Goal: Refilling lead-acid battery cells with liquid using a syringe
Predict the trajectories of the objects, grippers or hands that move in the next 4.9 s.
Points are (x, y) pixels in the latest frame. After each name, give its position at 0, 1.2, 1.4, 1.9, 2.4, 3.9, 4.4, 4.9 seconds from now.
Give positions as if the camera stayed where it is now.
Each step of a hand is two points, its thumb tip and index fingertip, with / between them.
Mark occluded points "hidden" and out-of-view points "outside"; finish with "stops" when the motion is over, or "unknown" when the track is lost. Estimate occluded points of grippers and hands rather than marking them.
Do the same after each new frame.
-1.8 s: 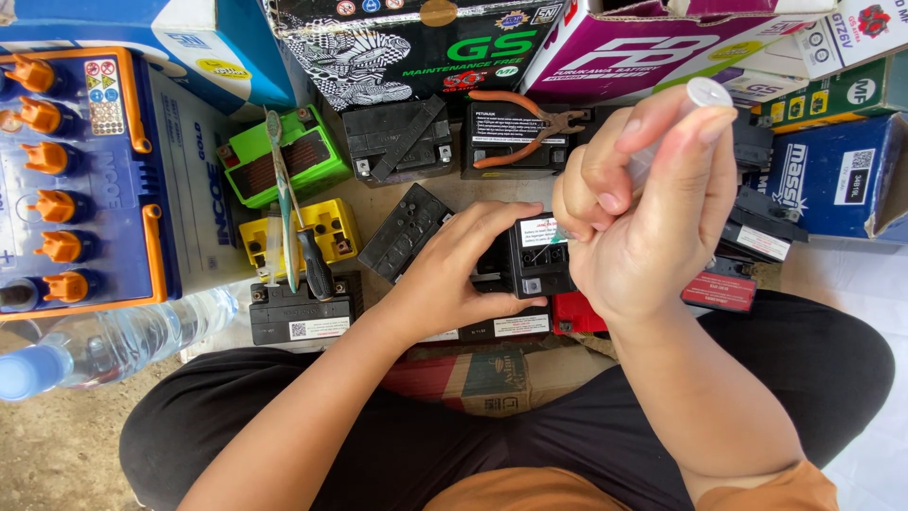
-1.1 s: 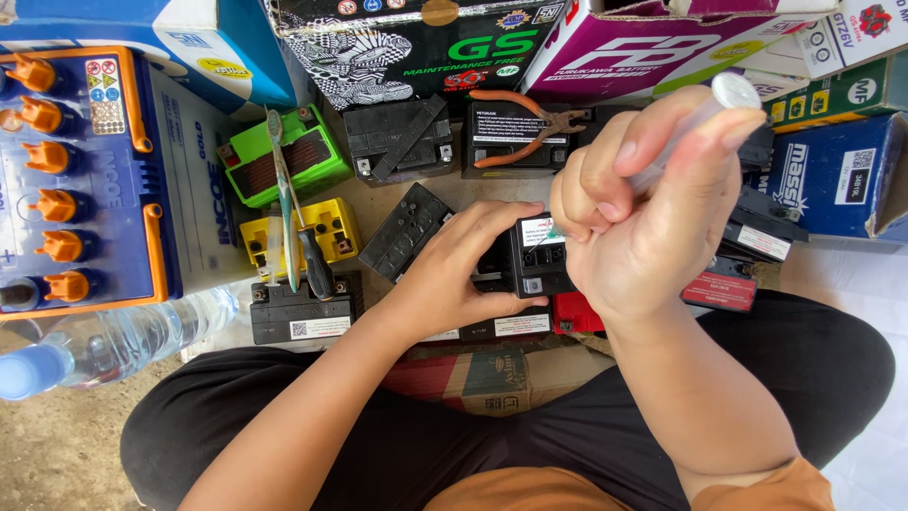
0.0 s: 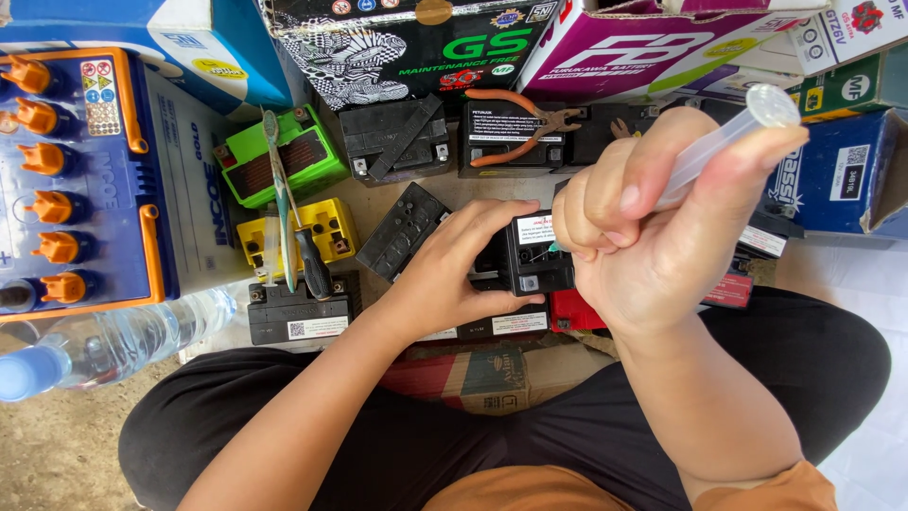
clear plastic syringe with green needle hub: (672, 176) (694, 186) (695, 171) (702, 184) (732, 240) (764, 275) (765, 272) (760, 269)
right hand: (792, 162)/(644, 209) (848, 195)/(650, 248) (840, 162)/(646, 208) (712, 196)/(700, 151) (899, 295)/(688, 283) outside/(758, 328) outside/(749, 324) (901, 321)/(745, 323)

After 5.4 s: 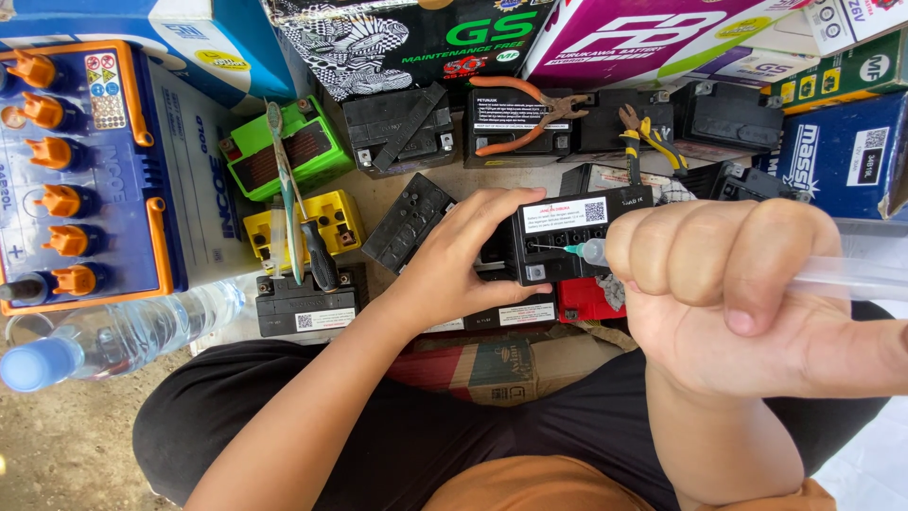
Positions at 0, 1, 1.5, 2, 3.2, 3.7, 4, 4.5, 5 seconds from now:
clear plastic syringe with green needle hub: (773, 267) (769, 257) (726, 227) (719, 213) (725, 207) (735, 215) (734, 221) (738, 217) (747, 218)
right hand: outside/(754, 321) outside/(754, 302) (895, 231)/(740, 197) (859, 221)/(683, 245) (892, 211)/(695, 267) outside/(695, 285) (888, 243)/(690, 286) (905, 229)/(688, 283) outside/(711, 284)

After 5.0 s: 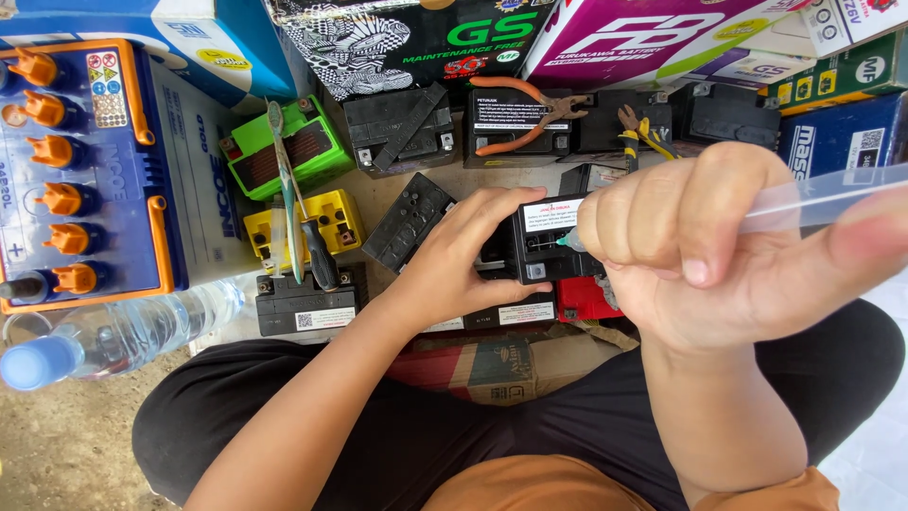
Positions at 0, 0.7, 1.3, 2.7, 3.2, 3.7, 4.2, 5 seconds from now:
clear plastic syringe with green needle hub: (746, 212) (733, 214) (724, 214) (798, 243) (787, 240) (775, 235) (774, 233) (768, 232)
right hand: outside/(710, 277) (891, 225)/(689, 278) (886, 220)/(683, 280) outside/(786, 297) outside/(775, 259) outside/(771, 249) outside/(771, 246) outside/(776, 238)

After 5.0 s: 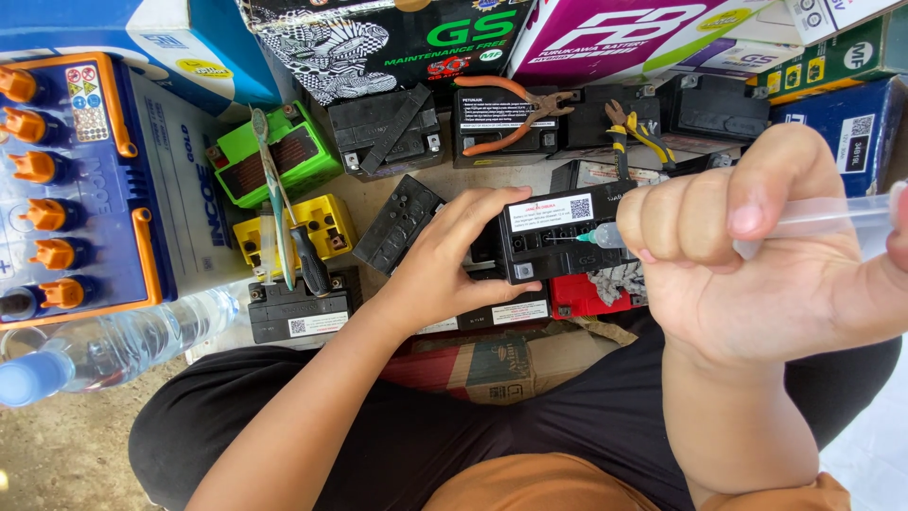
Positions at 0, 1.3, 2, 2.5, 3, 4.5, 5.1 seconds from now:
clear plastic syringe with green needle hub: (745, 224) (707, 225) (697, 227) (699, 227) (831, 201) (601, 465) (347, 292)
left hand: (527, 294)/(525, 193) (527, 295)/(526, 192) (525, 294)/(523, 193) (528, 294)/(524, 190) (525, 294)/(516, 196) (564, 430)/(555, 366) (377, 295)/(324, 252)
right hand: (905, 215)/(756, 232) (821, 183)/(754, 196) (799, 189)/(750, 194) (803, 190)/(755, 197) outside (568, 429)/(613, 394) (599, 331)/(602, 316)

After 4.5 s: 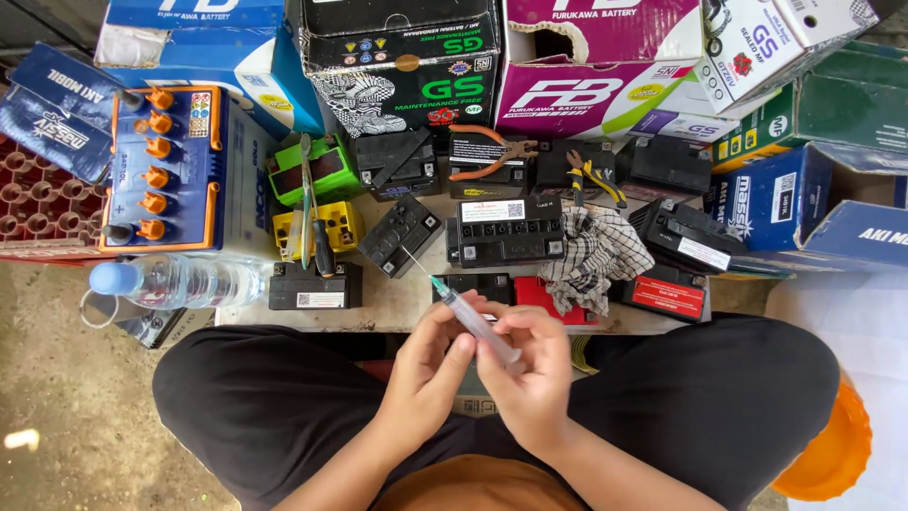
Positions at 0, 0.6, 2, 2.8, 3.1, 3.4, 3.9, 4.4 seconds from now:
clear plastic syringe with green needle hub: (472, 321) (312, 208) (374, 149) stops
left hand: (472, 346)/(473, 302) (357, 249)/(325, 210) (372, 206)/(366, 191) (380, 191)/(381, 182) (435, 206)/(442, 195) (433, 205)/(438, 196) (429, 207)/(435, 193) (445, 220)/(451, 208)
right hand: (477, 351)/(508, 319) (508, 283)/(508, 267) (581, 164)/(594, 137) stops

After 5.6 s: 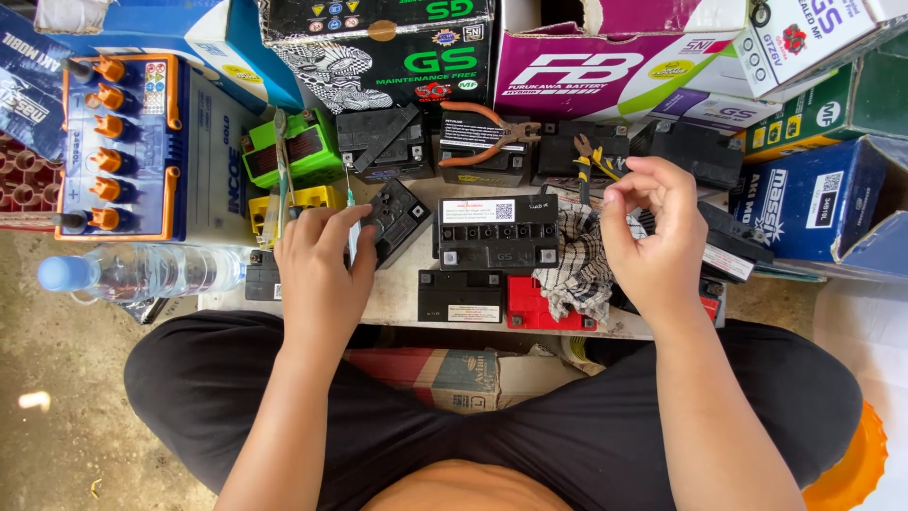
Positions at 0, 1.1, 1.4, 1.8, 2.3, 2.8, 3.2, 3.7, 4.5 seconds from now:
left hand: (369, 229)/(370, 207) (381, 219)/(377, 213) (401, 223)/(394, 216) (470, 240)/(462, 231) (473, 242)/(465, 230) (454, 240)/(457, 230) (455, 240)/(457, 229) (456, 234)/(455, 229) (470, 237)/(465, 227)

